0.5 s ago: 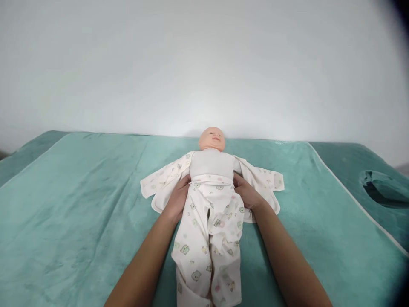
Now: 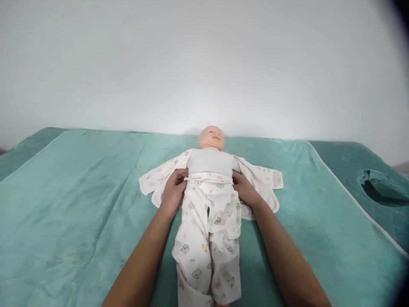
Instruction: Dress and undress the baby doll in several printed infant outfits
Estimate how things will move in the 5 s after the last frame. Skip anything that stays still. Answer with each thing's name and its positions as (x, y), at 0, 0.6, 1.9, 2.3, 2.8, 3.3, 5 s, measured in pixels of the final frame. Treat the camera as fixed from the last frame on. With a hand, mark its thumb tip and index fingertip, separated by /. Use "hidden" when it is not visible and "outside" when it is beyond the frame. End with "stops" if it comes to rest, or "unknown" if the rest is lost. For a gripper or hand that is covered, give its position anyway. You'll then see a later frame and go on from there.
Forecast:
white printed baby pants: (208, 230) (209, 229) (210, 216) (209, 217) (211, 222) (219, 252) (215, 233)
left hand: (189, 183)/(190, 173) (191, 173)/(194, 172) (192, 158)/(191, 158) (190, 163)/(193, 156) (195, 283)/(195, 273) outside (203, 179)/(201, 183)
right hand: (226, 187)/(219, 174) (232, 174)/(227, 171) (232, 161)/(233, 164) (233, 164)/(235, 161) (230, 278)/(232, 274) outside (213, 153)/(220, 158)

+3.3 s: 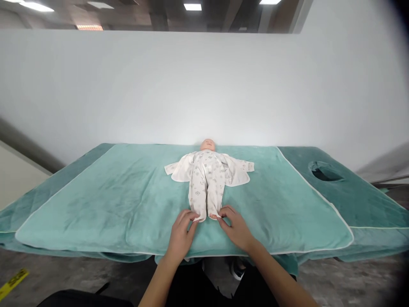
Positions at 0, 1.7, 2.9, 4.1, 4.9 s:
left hand: (196, 219)/(199, 219) (201, 160)/(200, 163) (193, 159)/(195, 160) (200, 187)/(203, 180) (197, 183)/(197, 180)
right hand: (220, 220)/(220, 221) (207, 149)/(211, 153) (220, 156)/(220, 157) (220, 187)/(214, 183) (219, 188)/(213, 185)

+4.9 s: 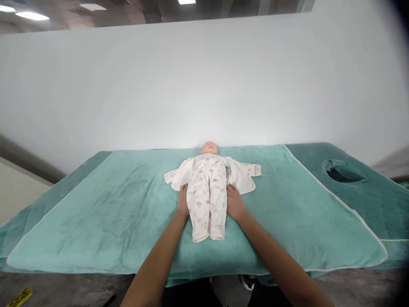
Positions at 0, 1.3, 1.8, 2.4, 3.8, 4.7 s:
white printed baby pants: (208, 197) (209, 209) stops
left hand: (200, 192)/(199, 188) (179, 185)/(176, 184) (176, 187)/(174, 183) (205, 188)/(211, 185) (204, 157)/(206, 158) (206, 152)/(208, 153)

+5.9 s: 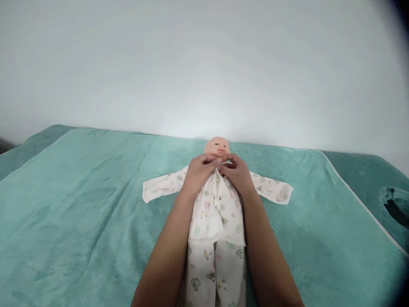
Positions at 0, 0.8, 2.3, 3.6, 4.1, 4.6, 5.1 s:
left hand: (221, 161)/(221, 163) (217, 166)/(212, 161) (218, 185)/(219, 185) (223, 180)/(224, 179) (221, 179)/(223, 176) (213, 180)/(220, 180) (225, 202)/(221, 207)
right hand: (219, 166)/(222, 162) (221, 168)/(222, 162) (227, 185)/(226, 188) (224, 185)/(227, 179) (225, 182)/(226, 178) (220, 191)/(233, 195) (231, 198)/(235, 201)

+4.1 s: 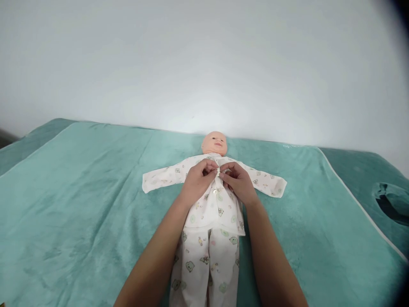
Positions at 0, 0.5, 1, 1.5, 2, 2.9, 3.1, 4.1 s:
left hand: (216, 171)/(218, 168) (208, 172)/(215, 172) (219, 192)/(216, 197) (211, 194)/(211, 196) (217, 197)/(216, 201) (217, 195)/(215, 198) (217, 195)/(216, 198) (211, 199)/(218, 199)
right hand: (220, 174)/(221, 171) (214, 182)/(227, 186) (225, 188)/(229, 191) (218, 198)/(222, 203) (221, 193)/(226, 200) (218, 200)/(221, 196) stops

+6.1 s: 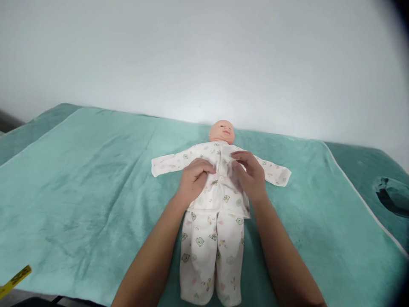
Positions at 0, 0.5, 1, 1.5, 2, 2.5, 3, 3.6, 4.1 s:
white printed baby pants: (212, 252) (212, 252) (212, 252) (212, 252) (212, 252) (212, 252) (217, 256) (216, 257) (216, 263)
white printed baby shirt: (218, 177) (213, 181) (217, 181) (218, 178) (223, 183) (228, 187) (225, 191) stops
left hand: (204, 171)/(215, 174) (187, 164)/(196, 162) (170, 160)/(171, 154) (154, 165)/(153, 161) (179, 191)/(183, 182) (191, 214)/(196, 201) (187, 214)/(192, 201) (185, 215)/(194, 207) (190, 251)/(194, 238)

